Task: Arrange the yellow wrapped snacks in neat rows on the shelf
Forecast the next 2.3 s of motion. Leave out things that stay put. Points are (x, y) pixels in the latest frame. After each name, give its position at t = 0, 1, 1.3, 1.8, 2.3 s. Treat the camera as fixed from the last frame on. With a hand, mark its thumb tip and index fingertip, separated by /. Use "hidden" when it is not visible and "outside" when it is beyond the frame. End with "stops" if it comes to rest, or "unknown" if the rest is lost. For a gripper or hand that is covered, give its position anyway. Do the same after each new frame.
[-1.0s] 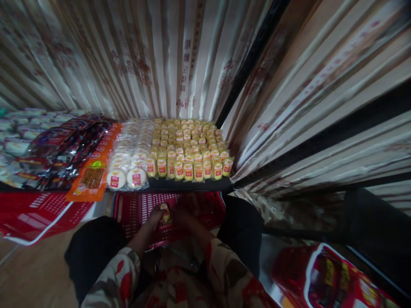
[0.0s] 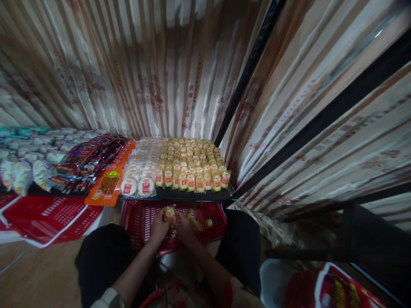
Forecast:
yellow wrapped snack with red label: (170, 214) (166, 185) (166, 184) (167, 181) (168, 181)
left hand: (170, 218)/(170, 212) (164, 191)/(163, 185) (163, 191)/(162, 184) (163, 191)/(165, 186) (163, 194)/(167, 188)
right hand: (173, 221)/(170, 217) (170, 190)/(170, 183) (171, 191)/(170, 182) (172, 197)/(170, 188) (171, 199)/(168, 189)

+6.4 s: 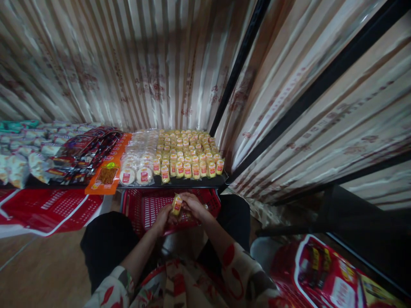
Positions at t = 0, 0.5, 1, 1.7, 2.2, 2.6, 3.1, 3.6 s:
yellow wrapped snack with red label: (177, 205) (177, 197) (176, 182) (172, 173) (172, 173) stops
left hand: (173, 206)/(176, 209) (180, 201)/(177, 198) (171, 187)/(168, 184) (165, 178)/(162, 172) (166, 179)/(163, 175) stops
right hand: (179, 196)/(180, 198) (180, 190)/(180, 189) (178, 186)/(177, 180) (175, 178)/(177, 174) (177, 178)/(176, 176) (173, 178)/(171, 174) (173, 176)/(172, 170) (173, 177)/(171, 174)

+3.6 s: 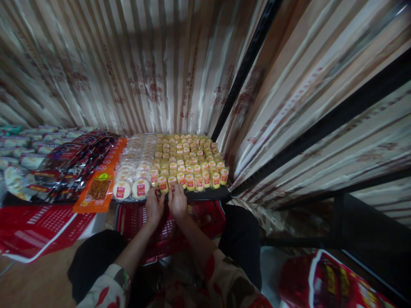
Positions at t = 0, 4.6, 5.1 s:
left hand: (162, 193)/(160, 191) (174, 222)/(178, 223) (189, 221)/(187, 221)
right hand: (172, 191)/(170, 186) (180, 219)/(176, 212) (187, 216)/(183, 209)

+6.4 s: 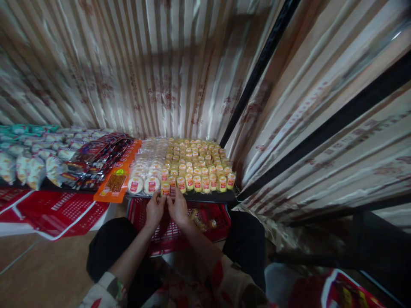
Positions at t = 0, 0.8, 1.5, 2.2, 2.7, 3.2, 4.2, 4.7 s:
yellow wrapped snack with red label: (165, 190) (165, 183) stops
left hand: (165, 196)/(163, 193) (162, 189)/(160, 187) (162, 189)/(158, 186) (163, 187)/(156, 178) (165, 185)/(158, 179) (165, 186)/(161, 181) (166, 188)/(160, 178) (165, 190)/(160, 180)

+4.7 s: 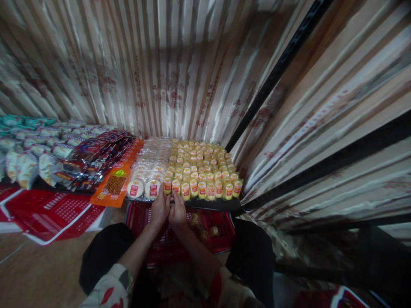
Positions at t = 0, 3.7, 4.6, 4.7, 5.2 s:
yellow wrapped snack with red label: hidden (181, 228) (189, 238) (190, 237) (210, 222)
left hand: (168, 196)/(162, 184) (184, 227)/(187, 226) (187, 230)/(190, 233) (189, 230)/(191, 233) (207, 218)/(207, 215)
right hand: (173, 204)/(172, 190) (191, 228)/(185, 222) unknown

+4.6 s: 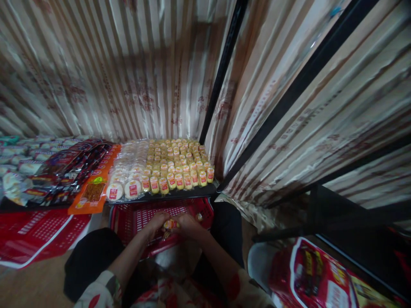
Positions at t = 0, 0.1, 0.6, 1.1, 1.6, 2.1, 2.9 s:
yellow wrapped snack with red label: (170, 225) (172, 224) (188, 207) (198, 189) (199, 185) (196, 180) (197, 180)
left hand: (169, 219)/(171, 221) (170, 218)/(172, 220) (185, 204)/(185, 202) (195, 193)/(196, 187) (195, 194)/(196, 186) stops

